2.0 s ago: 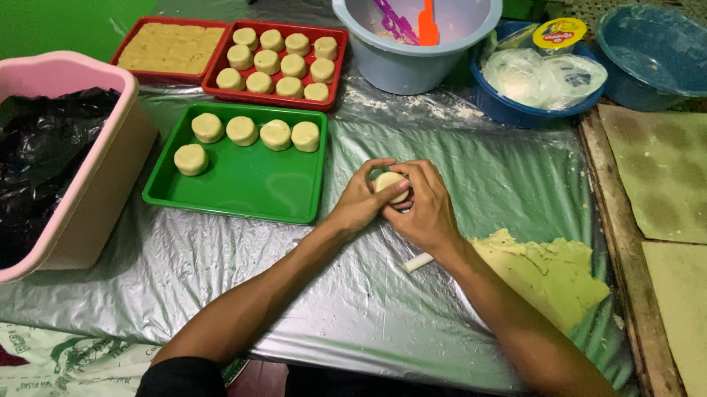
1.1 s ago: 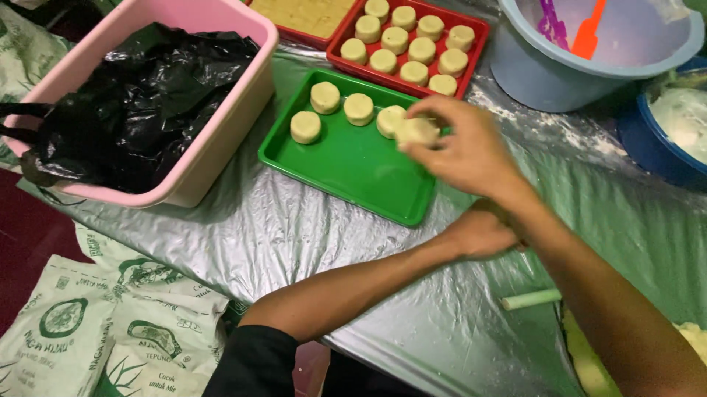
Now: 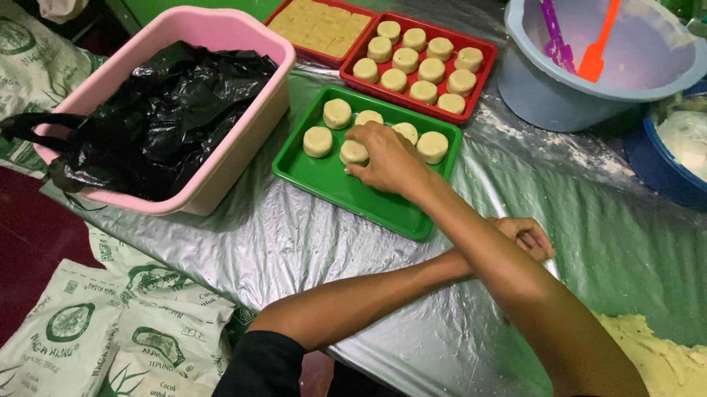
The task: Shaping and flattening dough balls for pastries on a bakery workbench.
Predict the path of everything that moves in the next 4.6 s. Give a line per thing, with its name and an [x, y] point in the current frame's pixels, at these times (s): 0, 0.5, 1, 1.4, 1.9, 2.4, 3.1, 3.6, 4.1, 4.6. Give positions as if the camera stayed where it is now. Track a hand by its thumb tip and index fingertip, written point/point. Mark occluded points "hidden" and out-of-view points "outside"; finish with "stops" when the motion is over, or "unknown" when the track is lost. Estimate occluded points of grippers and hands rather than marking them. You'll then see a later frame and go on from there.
handful of pale dough: hidden hidden hidden [603, 321] [642, 320] outside [701, 345] outside [706, 229] [657, 223]
left hand: [543, 259]/[546, 249] [535, 251]/[543, 245] [546, 245]/[548, 242] [553, 249]/[551, 245] [644, 295]/[637, 275] [674, 368]/[662, 311] outside/[674, 343] outside [691, 255]/[665, 229] [628, 243]/[633, 226]
right hand: [352, 167]/[349, 139] [582, 213]/[578, 193] [583, 326]/[594, 298] [576, 314]/[602, 309] [607, 307]/[629, 315] [694, 295]/[688, 328] outside outside outside outside

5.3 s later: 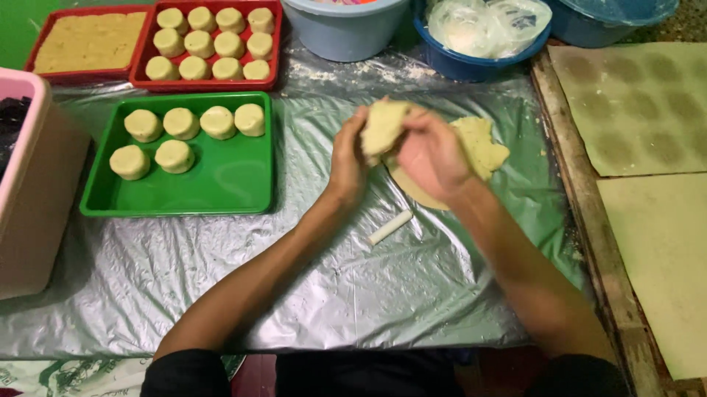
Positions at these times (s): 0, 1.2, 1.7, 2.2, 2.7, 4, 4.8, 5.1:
handful of pale dough: [383, 127] [368, 155] [379, 162] [379, 156] [382, 153] [377, 164] [379, 160] [367, 156]
left hand: [363, 108]/[382, 103] [390, 161]/[382, 148] [399, 172]/[385, 127] [401, 169]/[394, 145] [398, 164]/[390, 147] [394, 176]/[381, 156] [399, 172]/[386, 155] [391, 159]/[384, 146]
right hand: [408, 118]/[408, 122] [383, 154]/[380, 139] [374, 170]/[374, 156] [391, 148]/[388, 136] [402, 140]/[396, 132] [378, 176]/[376, 150] [391, 158]/[383, 144] [421, 122]/[421, 107]

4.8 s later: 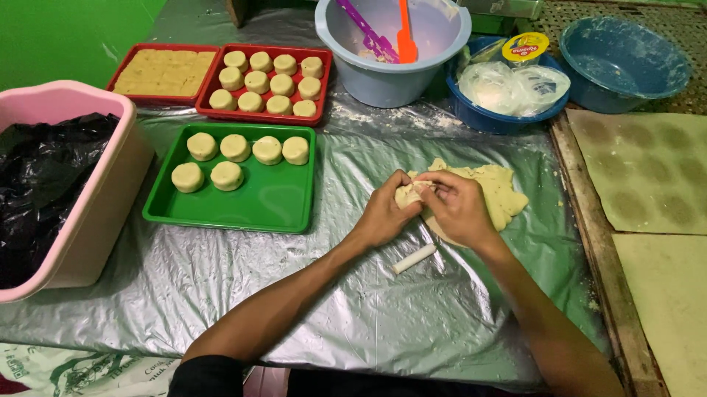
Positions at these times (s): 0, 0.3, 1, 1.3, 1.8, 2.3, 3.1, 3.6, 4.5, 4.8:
handful of pale dough: [409, 194] [397, 189] [393, 190] [390, 190] [386, 183] [392, 194] [386, 180] [395, 187] [396, 196] [388, 183]
small dough scrap: hidden [445, 165] [437, 177] [439, 180] [444, 174] [458, 176] hidden hidden hidden hidden
left hand: [426, 206]/[415, 190] [419, 194]/[413, 182] [418, 186]/[420, 178] [420, 179]/[405, 204] [409, 161]/[401, 196] [394, 171]/[411, 182] [408, 162]/[408, 176] [422, 174]/[412, 197] [409, 168]/[423, 166] [415, 171]/[419, 177]
right hand: [421, 193]/[414, 180] [452, 164]/[452, 151] [441, 175]/[433, 164] [443, 176]/[433, 167] [436, 174]/[431, 159] [452, 177]/[454, 169] [441, 192]/[448, 184] [463, 192]/[459, 179] [458, 187]/[454, 166] [405, 204]/[401, 195]

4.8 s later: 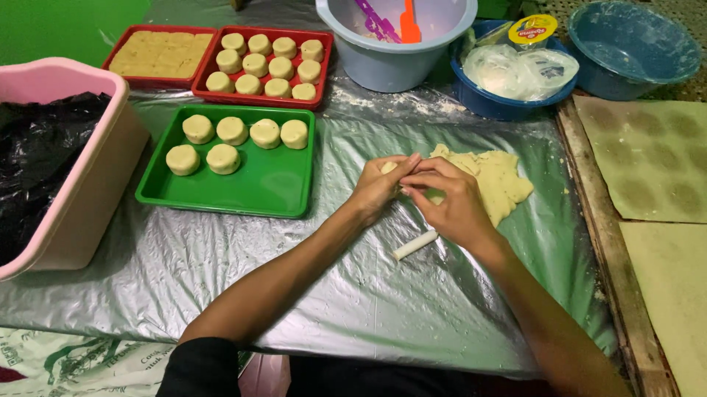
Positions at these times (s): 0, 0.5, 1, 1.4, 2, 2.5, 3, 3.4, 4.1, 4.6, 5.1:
handful of pale dough: [390, 170] [382, 166] [385, 164] [383, 162] hidden hidden [411, 177] [398, 170] [402, 174] stops
left hand: [417, 158]/[422, 164] [404, 141]/[397, 179] [408, 149]/[399, 181] [409, 138]/[397, 178] [395, 134]/[455, 167] [397, 143]/[439, 152] [444, 157]/[448, 154] [430, 164]/[419, 178] [427, 165]/[418, 187] stops
right hand: [406, 191]/[403, 181] [424, 173]/[426, 166] [421, 176]/[422, 172] [422, 175]/[419, 171] [410, 183]/[410, 165] [459, 156]/[444, 203] [407, 188]/[431, 132] [471, 148]/[462, 139] [461, 176]/[461, 169] [467, 180]/[453, 174] [477, 180]/[467, 146]

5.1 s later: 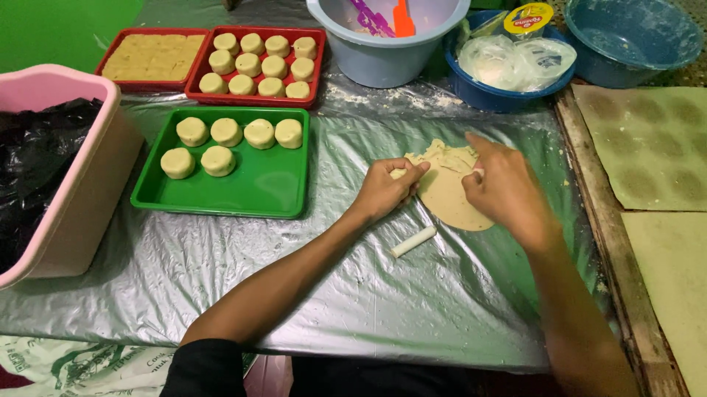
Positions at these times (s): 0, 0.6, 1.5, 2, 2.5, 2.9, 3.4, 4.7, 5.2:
handful of pale dough: [399, 173] [399, 176] hidden hidden hidden [411, 195] [378, 172] [355, 198] [379, 195]
left hand: [425, 165]/[416, 184] [424, 165]/[426, 180] [409, 146]/[407, 191] [411, 172]/[414, 159] [389, 141]/[456, 175] [381, 137]/[432, 136] [312, 113]/[370, 86] [334, 158]/[320, 115] [366, 213]/[357, 111]
right hand: [474, 178]/[464, 143] [423, 183]/[417, 170] [437, 162]/[430, 153] [434, 165]/[426, 156] [420, 174]/[416, 175] [392, 183]/[400, 197] [386, 175]/[380, 119] [353, 204]/[351, 147] [393, 176]/[380, 150]

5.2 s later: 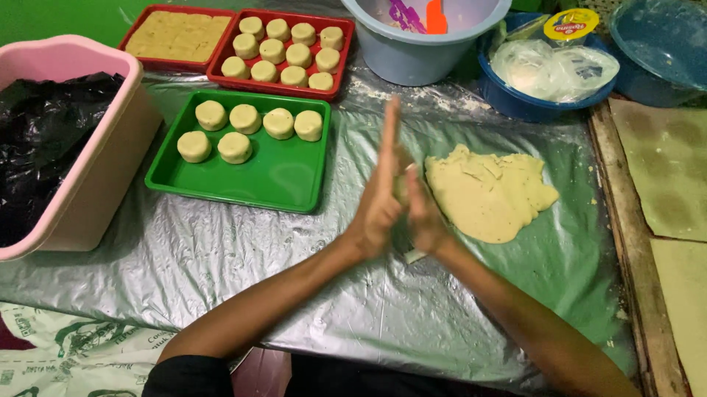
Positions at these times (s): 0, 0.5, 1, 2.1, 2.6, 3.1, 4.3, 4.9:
handful of pale dough: [402, 194] [430, 192] [433, 200] [391, 171] [409, 185] [409, 191] [421, 186] [416, 188]
left hand: [391, 212]/[387, 105] [434, 252]/[418, 146] [452, 250]/[424, 147] [414, 162]/[407, 172] [420, 189]/[394, 136] [419, 184]/[392, 141] [426, 187]/[398, 151] [426, 200]/[400, 146]
right hand: [416, 175]/[403, 147] [465, 144]/[450, 93] [442, 192]/[448, 104] [386, 194]/[387, 149] [387, 198]/[390, 162] [385, 207]/[386, 175] [402, 190]/[405, 181] [396, 199]/[397, 182]

